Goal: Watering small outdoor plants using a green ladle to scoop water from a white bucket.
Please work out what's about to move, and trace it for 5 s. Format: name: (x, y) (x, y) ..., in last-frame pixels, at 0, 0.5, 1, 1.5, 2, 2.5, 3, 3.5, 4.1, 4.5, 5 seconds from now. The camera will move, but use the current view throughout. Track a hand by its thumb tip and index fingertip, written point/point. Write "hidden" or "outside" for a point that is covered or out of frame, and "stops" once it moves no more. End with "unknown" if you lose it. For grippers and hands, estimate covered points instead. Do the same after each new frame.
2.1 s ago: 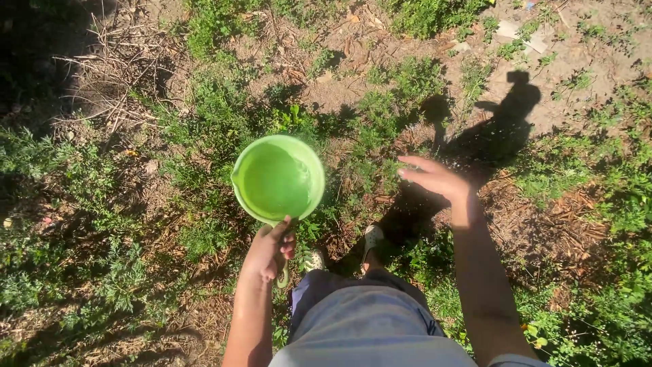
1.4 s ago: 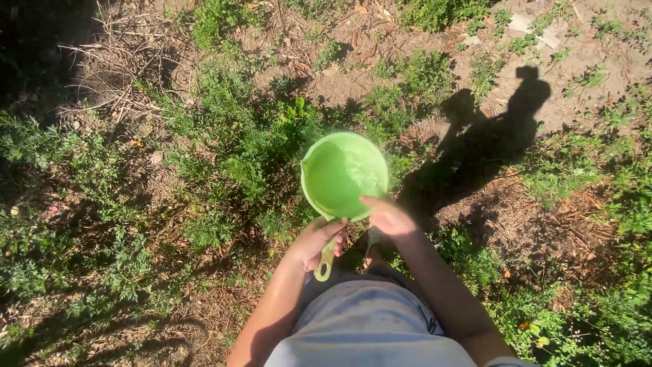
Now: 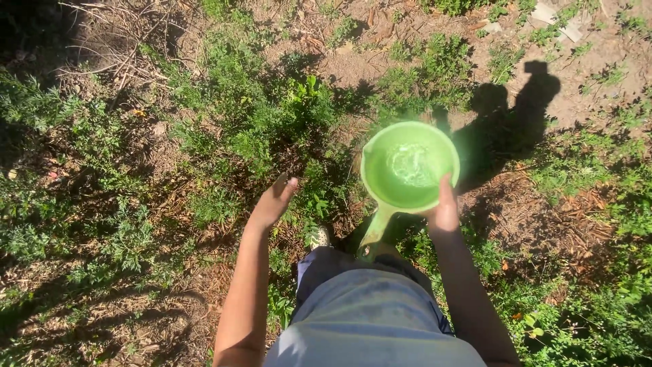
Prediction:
green plastic ladle: (410, 169) (332, 165) (307, 172) (270, 168) (297, 164) (227, 173) (229, 190) (250, 110) (277, 33) (244, 57) (102, 189)
left hand: (295, 180)/(284, 173) (331, 204)/(333, 208) (309, 210)/(311, 214) (275, 207)/(274, 213) (301, 202)/(300, 203) (243, 209)/(245, 222) (243, 224)/(249, 240) (265, 174)/(256, 152) (194, 97)/(209, 95) (211, 151)/(225, 151) (136, 203)/(153, 207)
right hand: (449, 173)/(430, 161) (389, 165)/(355, 168) (372, 157)/(372, 158) (477, 107)/(467, 109) (345, 178)/(331, 191) (334, 150)/(349, 125) (304, 180)/(299, 184) (280, 127)/(266, 68) (310, 18)/(295, 21) (272, 40)/(264, 44) (153, 156)/(164, 165)

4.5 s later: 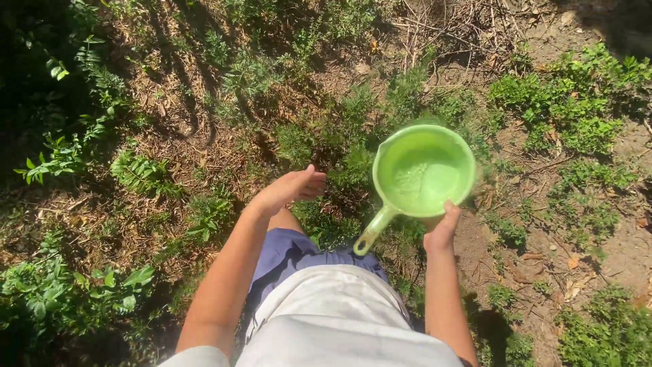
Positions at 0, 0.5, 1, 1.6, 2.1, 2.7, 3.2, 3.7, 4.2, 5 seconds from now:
green plastic ladle: (423, 172) (260, 75) outside outside outside outside outside outside outside outside
left hand: (311, 169)/(320, 174) (251, 109)/(253, 120) (188, 32)/(190, 40) outside outside outside outside outside outside outside
right hand: (446, 202)/(443, 188) (304, 105)/(302, 113) (211, 9)/(197, 16) outside outside outside outside outside outside outside

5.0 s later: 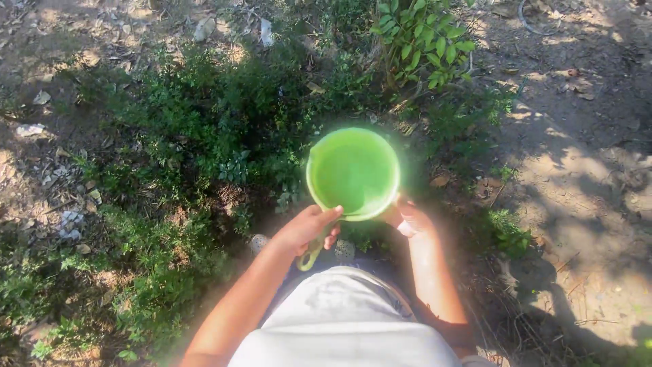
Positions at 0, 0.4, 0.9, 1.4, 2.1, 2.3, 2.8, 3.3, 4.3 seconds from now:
green plastic ladle: (352, 175) (419, 176) (421, 175) (390, 165) (393, 159) (365, 157) (228, 135) (96, 144) outside
left hand: (337, 208)/(338, 220) (349, 165)/(371, 174) (355, 169)/(359, 178) (342, 169)/(356, 166) (107, 190)/(133, 183) (116, 206)/(132, 216) (182, 166)/(210, 168) (85, 179)/(73, 175) (10, 70)/outside
right hand: (396, 195)/(387, 166) (431, 188)/(468, 159) (446, 187)/(472, 166) (419, 175)/(439, 147) (427, 158)/(438, 148) (396, 150)/(402, 144) (253, 120)/(254, 114) (131, 135)/(134, 150) (96, 64)/(90, 70)

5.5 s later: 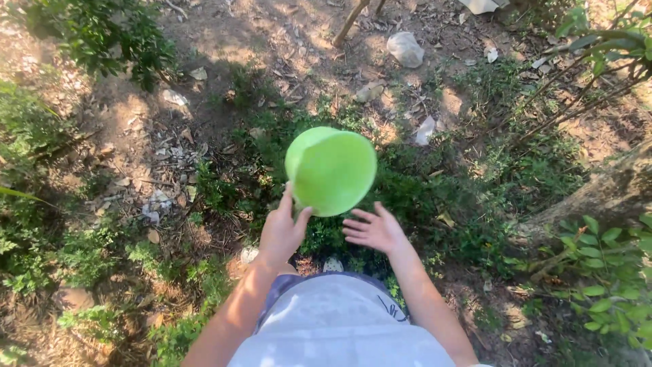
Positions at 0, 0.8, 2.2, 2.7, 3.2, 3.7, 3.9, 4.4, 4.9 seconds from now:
green plastic ladle: (330, 171) (289, 169) (284, 190) (327, 190) (311, 183) (300, 184) (320, 181) (313, 178) (307, 187)
left hand: (307, 210)/(289, 182) (282, 212)/(278, 206) (272, 228)/(251, 205) (304, 235)/(282, 203) (297, 228)/(283, 205) (286, 226)/(266, 204) (300, 227)/(275, 198) (299, 219)/(291, 203) (294, 228)/(282, 212)
right hand: (382, 202)/(358, 208) (416, 184)/(407, 178) (417, 184)/(426, 181) (353, 200)/(339, 204) (373, 187)/(370, 200) (411, 191)/(392, 200) (386, 197)/(367, 205) (369, 185)/(366, 198) (431, 188)/(429, 190)

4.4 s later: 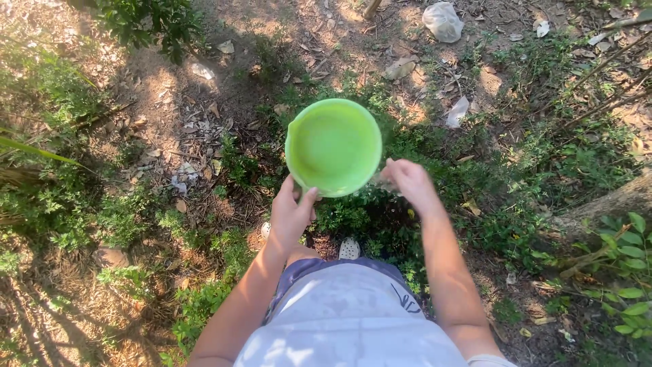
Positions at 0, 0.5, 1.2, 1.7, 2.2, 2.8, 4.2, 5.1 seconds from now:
green plastic ladle: (333, 148) (327, 157) (331, 149) (303, 156) (367, 159) (307, 154) (376, 164) (395, 181)
left hand: (317, 189)/(310, 173) (312, 199)/(301, 182) (319, 190)/(314, 182) (295, 197)/(284, 185) (341, 203)/(324, 170) (300, 193)/(294, 183) (338, 192)/(339, 185) (367, 156)/(390, 151)
right hand: (392, 160)/(388, 173) (459, 166)/(458, 168) (413, 154)/(412, 172) (461, 170)/(445, 173) (397, 172)/(392, 182) (453, 171)/(449, 171) (410, 195)/(424, 163) (397, 230)/(460, 198)

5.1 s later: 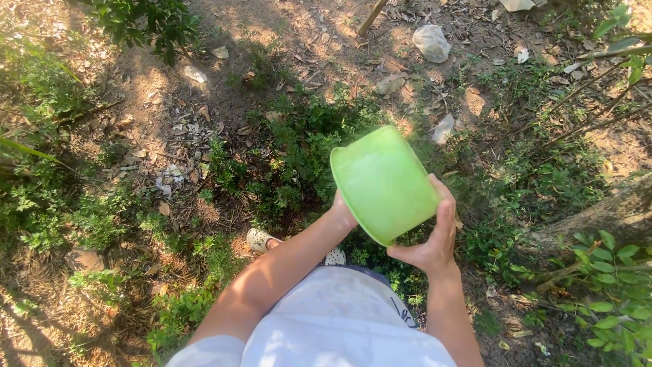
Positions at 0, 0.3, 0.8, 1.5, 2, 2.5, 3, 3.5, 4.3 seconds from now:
green plastic ladle: (385, 185) (386, 185) (416, 173) (501, 172) (491, 184) (412, 177) (375, 160) (349, 136) (357, 231)
left hand: (358, 162)/(380, 158) (365, 164)/(390, 160) (360, 177)/(379, 173) (333, 140)/(333, 158) (301, 131)/(313, 122) (352, 206)/(360, 196) (341, 182)/(341, 158) (309, 124)/(316, 116) (359, 202)/(358, 207)
right hand: (385, 234)/(446, 200) (380, 238)/(446, 207) (399, 238)/(486, 192) (481, 224)/(543, 205) (505, 231)/(498, 196) (434, 217)/(431, 189) (382, 210)/(395, 177) (363, 168)/(370, 158) (332, 259)/(364, 266)

